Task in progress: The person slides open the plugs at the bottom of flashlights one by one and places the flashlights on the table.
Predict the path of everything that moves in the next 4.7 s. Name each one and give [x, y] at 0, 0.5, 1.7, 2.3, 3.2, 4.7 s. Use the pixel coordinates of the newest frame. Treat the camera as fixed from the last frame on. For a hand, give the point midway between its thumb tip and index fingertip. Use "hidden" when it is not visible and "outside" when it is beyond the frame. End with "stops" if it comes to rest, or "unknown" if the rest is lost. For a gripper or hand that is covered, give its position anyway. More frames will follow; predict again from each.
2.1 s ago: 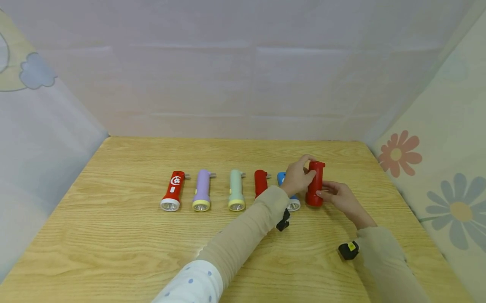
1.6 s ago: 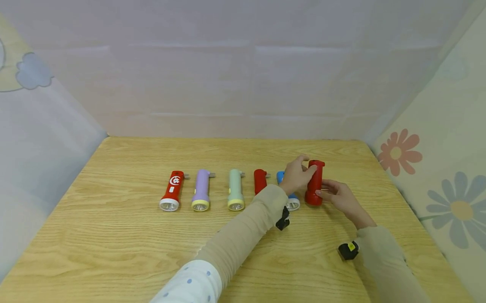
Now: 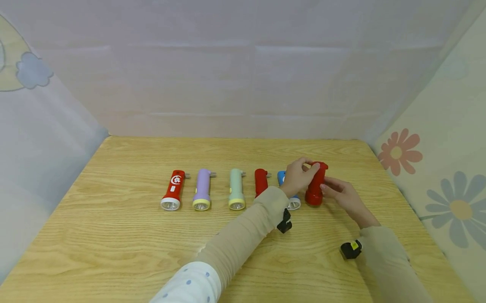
left hand: [323, 165] [324, 165] [328, 174] [329, 177] stops
right hand: [326, 182] [328, 179] [330, 185] [330, 188] [324, 194] [321, 197]

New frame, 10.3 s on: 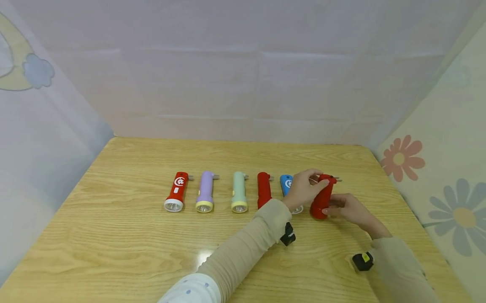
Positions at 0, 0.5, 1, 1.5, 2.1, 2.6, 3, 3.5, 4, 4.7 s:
left hand: [333, 178] [331, 178] [328, 177] [326, 178] [323, 178] [320, 179] [320, 179] [319, 180] [318, 182] [317, 191]
right hand: [328, 206] [328, 206] [329, 203] [329, 199] [328, 195] [328, 190] [329, 189] [328, 188] [326, 187] [324, 189]

